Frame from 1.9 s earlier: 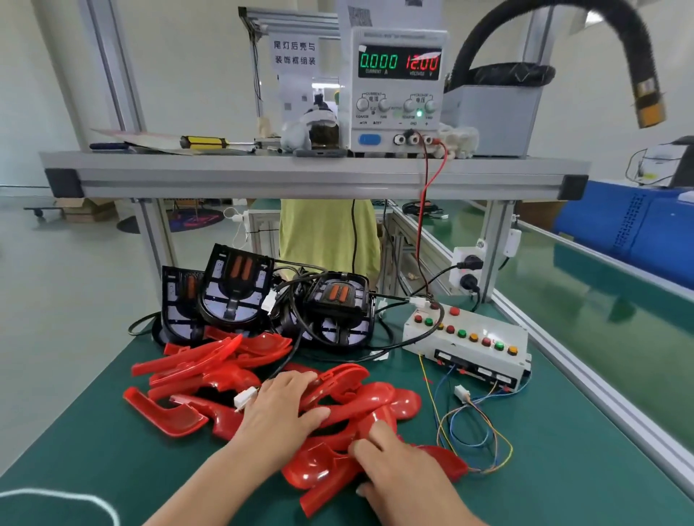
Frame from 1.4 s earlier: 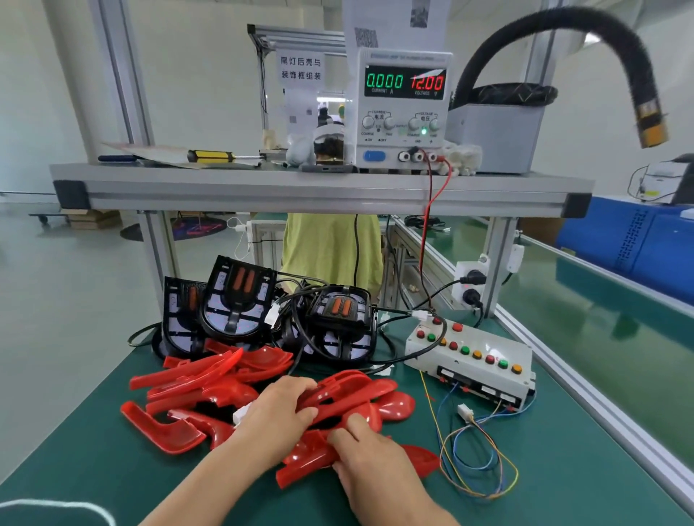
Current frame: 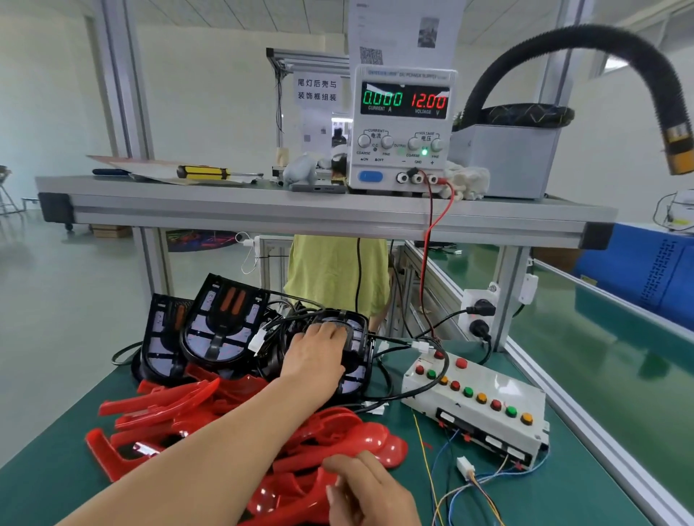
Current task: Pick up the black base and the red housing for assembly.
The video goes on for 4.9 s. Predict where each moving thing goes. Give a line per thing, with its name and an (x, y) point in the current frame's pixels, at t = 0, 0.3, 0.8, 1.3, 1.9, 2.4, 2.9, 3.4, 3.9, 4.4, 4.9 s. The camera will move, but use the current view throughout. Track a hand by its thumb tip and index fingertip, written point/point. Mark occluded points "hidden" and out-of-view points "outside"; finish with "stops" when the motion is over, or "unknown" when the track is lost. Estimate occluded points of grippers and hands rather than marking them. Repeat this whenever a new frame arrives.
black taillight base with cable: (334, 345) (334, 343) (336, 342) (355, 325) (377, 397) (390, 425) (377, 434) (334, 495) (256, 458) outside outside
curved red housing: (307, 506) (312, 502) (313, 505) outside stops
left hand: (341, 361)/(343, 324) (325, 357)/(338, 334) (319, 351)/(341, 329) (360, 344)/(355, 331) (337, 442)/(338, 444) (301, 455)/(290, 476) (286, 388)/(308, 408) (320, 426)/(305, 389) (233, 436)/(245, 369) (128, 523)/(173, 379) outside/(227, 458)
right hand: (317, 494)/(309, 478) (316, 495)/(306, 485) (318, 504)/(311, 487) (346, 477)/(340, 458) (439, 397)/(342, 399) (401, 419)/(371, 398) (402, 446)/(350, 405) (338, 503)/(288, 481) (386, 397)/(342, 425) (345, 367)/(336, 361) (389, 373)/(382, 358)

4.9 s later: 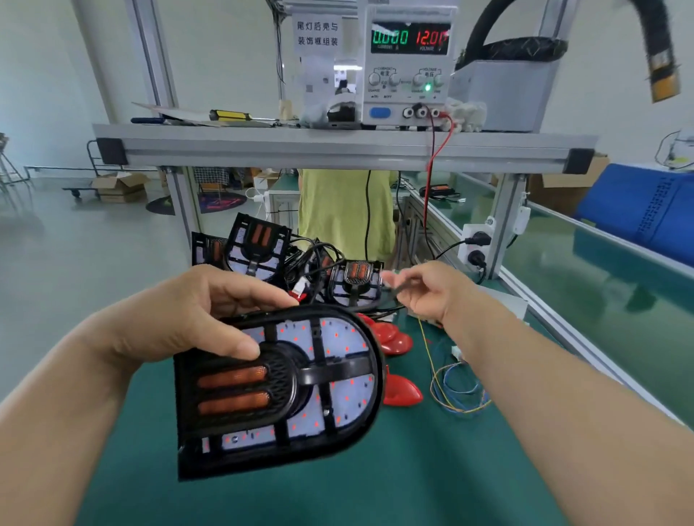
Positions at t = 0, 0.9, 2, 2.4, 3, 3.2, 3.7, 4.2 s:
black taillight base with cable: (276, 388) (377, 440) (370, 409) (371, 403) (374, 402) (371, 395) stops
curved red housing: (329, 366) (329, 366) (314, 367) (296, 374) (374, 365) (397, 413) (395, 423) (394, 427)
left hand: (250, 356)/(290, 303) (370, 410)/(390, 387) (333, 337)/(315, 349) (319, 346)/(321, 349) (377, 380)/(389, 350) (376, 427)/(403, 405) (373, 449)/(410, 429) (374, 467)/(391, 422)
right hand: (398, 279)/(391, 269) (417, 395)/(419, 411) (406, 380)/(392, 375) (403, 374)/(393, 375) (399, 366)/(404, 376) (402, 366)/(401, 360) (424, 378)/(431, 401) (420, 380)/(421, 398)

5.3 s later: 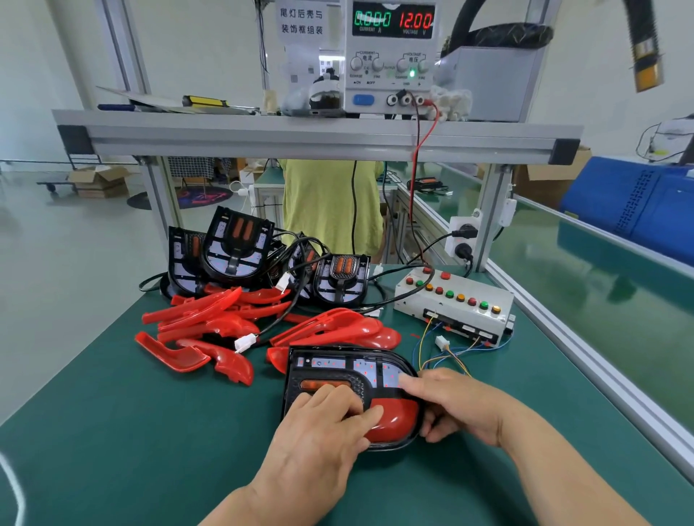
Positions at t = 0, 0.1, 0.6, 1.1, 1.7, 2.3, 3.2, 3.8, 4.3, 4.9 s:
curved red housing: (380, 424) (379, 426) (359, 429) (357, 429) stops
left hand: (357, 459)/(378, 419) (359, 461)/(380, 419) (297, 387)/(284, 392) (306, 423)/(305, 433) (305, 427)/(304, 430) (307, 432)/(310, 424) (308, 433)/(297, 436) (308, 434)/(305, 432) (257, 339)/(245, 367) (221, 317)/(220, 311)
right hand: (387, 383)/(397, 402) (387, 411)/(390, 402) (386, 423)/(389, 404) (387, 422)/(386, 402) (388, 427)/(389, 407) (385, 426)/(391, 406) (384, 424)/(385, 406) (381, 397)/(385, 375) (385, 349)/(387, 379) (388, 347)/(378, 377)

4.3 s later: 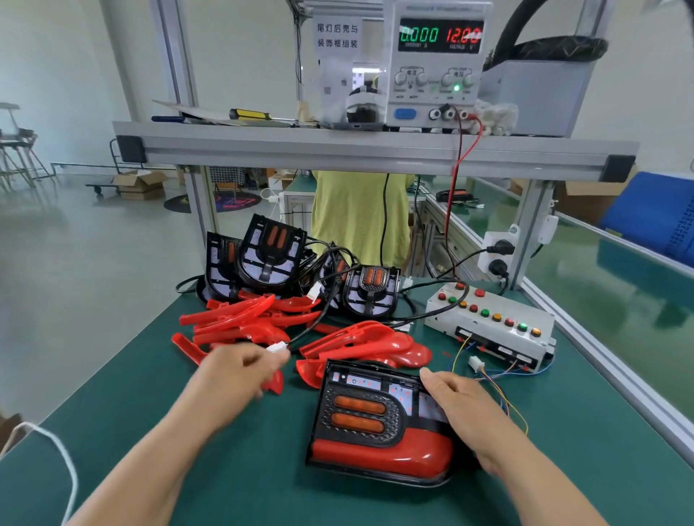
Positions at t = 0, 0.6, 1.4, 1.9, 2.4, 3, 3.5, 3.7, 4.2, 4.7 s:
curved red housing: (239, 314) (241, 312) (377, 338) (395, 345) (392, 349) (391, 357) (390, 366) (388, 377) (392, 382) (394, 386)
left hand: (291, 349)/(277, 377) (253, 323)/(253, 317) (378, 319)/(397, 317) (373, 344)/(382, 322) (363, 347)/(376, 329) (345, 355)/(360, 340) (344, 363)/(363, 343) (342, 372)/(362, 349) (351, 379)/(372, 357) (352, 387)/(375, 367)
right hand: (418, 368)/(419, 399) (422, 366)/(410, 396) (406, 335)/(406, 317) (432, 343)/(432, 334) (435, 349)/(432, 345) (428, 387)/(425, 412) (420, 382)/(412, 396) (425, 375)/(407, 396) stops

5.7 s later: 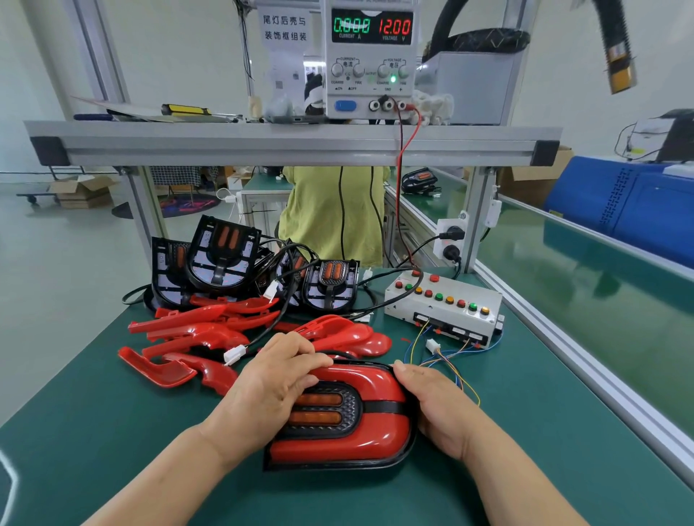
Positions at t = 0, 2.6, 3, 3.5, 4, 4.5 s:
black taillight base with cable: (340, 412) (343, 407) (339, 399) stops
curved red housing: (346, 446) (350, 439) (345, 430) stops
curved red housing: (349, 376) (349, 370) (345, 363) stops
left hand: (312, 378)/(333, 358) (311, 345)/(319, 337) (264, 340)/(275, 321) (296, 340)/(313, 345) (297, 347)/(312, 347) (300, 350)/(317, 348)
right hand: (389, 363)/(366, 381) (367, 374)/(359, 360) (360, 366)/(356, 357) (364, 368)/(359, 353) stops

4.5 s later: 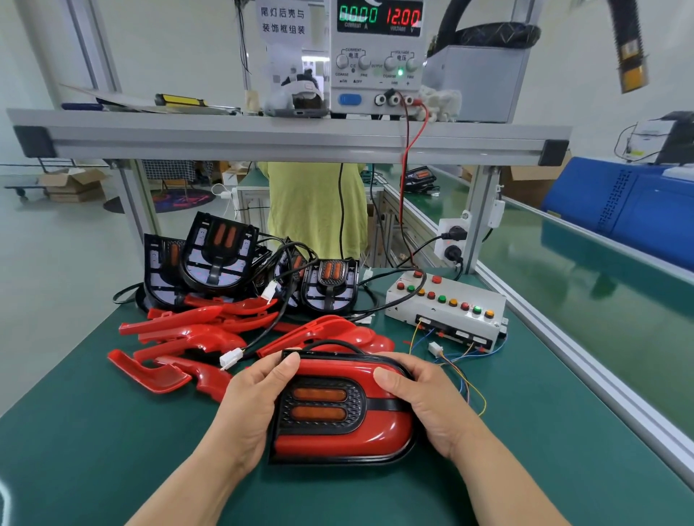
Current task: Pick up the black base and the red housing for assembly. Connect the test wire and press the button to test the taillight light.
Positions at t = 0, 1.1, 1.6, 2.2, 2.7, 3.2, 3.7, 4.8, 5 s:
black taillight base with cable: (343, 407) (343, 409) (343, 411) (346, 425) (355, 435) (354, 427) stops
curved red housing: (349, 441) (349, 443) (349, 447) (350, 464) (360, 474) (356, 463) stops
curved red housing: (347, 369) (348, 371) (348, 373) (357, 389) (367, 396) (368, 389) stops
test wire with white connector: (436, 349) (436, 349) (436, 349) (438, 349) (439, 349) (419, 338) (415, 347) (427, 325) (417, 323)
left hand: (301, 356)/(319, 354) (299, 358)/(313, 353) (296, 359)/(305, 353) (302, 361)/(316, 362) (309, 356)/(326, 373) (294, 358)/(298, 352) (284, 364)/(291, 358) (274, 381)/(285, 365) (298, 344)/(299, 332)
right hand: (366, 377)/(364, 359) (373, 376)/(364, 359) (375, 377)/(365, 359) (433, 334)/(427, 340) (448, 362)/(441, 354) (419, 343)/(416, 331) (418, 356)/(410, 350) (431, 333)/(424, 321) (417, 329)/(413, 315)

